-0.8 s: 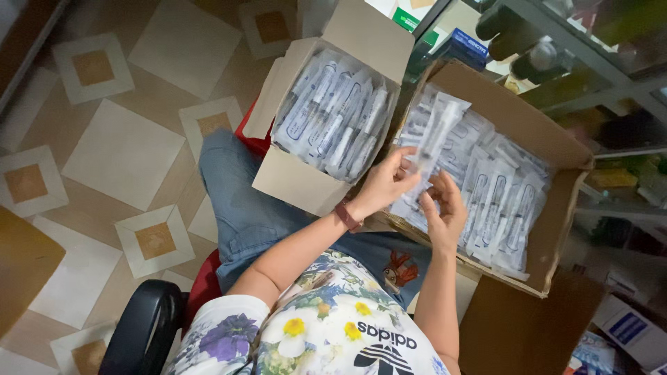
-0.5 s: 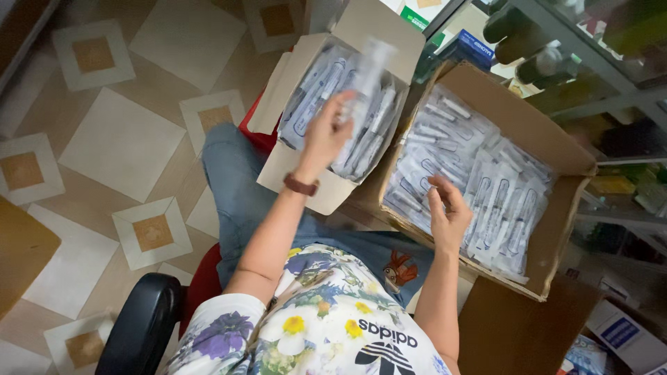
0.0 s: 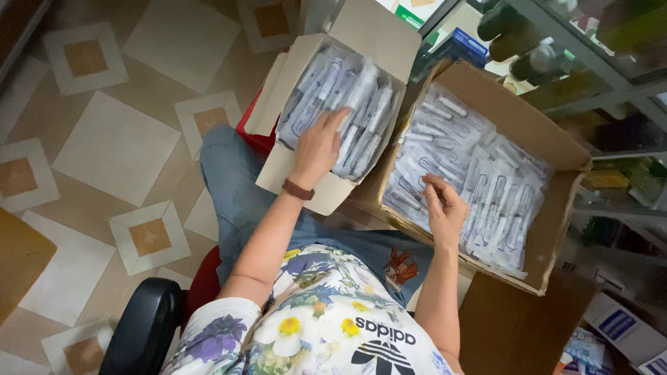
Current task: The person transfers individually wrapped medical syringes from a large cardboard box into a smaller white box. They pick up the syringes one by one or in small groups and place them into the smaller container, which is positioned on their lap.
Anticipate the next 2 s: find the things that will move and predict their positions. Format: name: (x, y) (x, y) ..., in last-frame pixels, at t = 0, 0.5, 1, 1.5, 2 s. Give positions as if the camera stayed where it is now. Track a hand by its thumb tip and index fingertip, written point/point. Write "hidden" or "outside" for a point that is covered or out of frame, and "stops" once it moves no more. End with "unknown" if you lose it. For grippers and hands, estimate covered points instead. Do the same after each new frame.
left hand: (338, 131)/(349, 106) (333, 141)/(346, 113) (332, 144)/(346, 111) (339, 122)/(351, 89) (349, 112)/(349, 98)

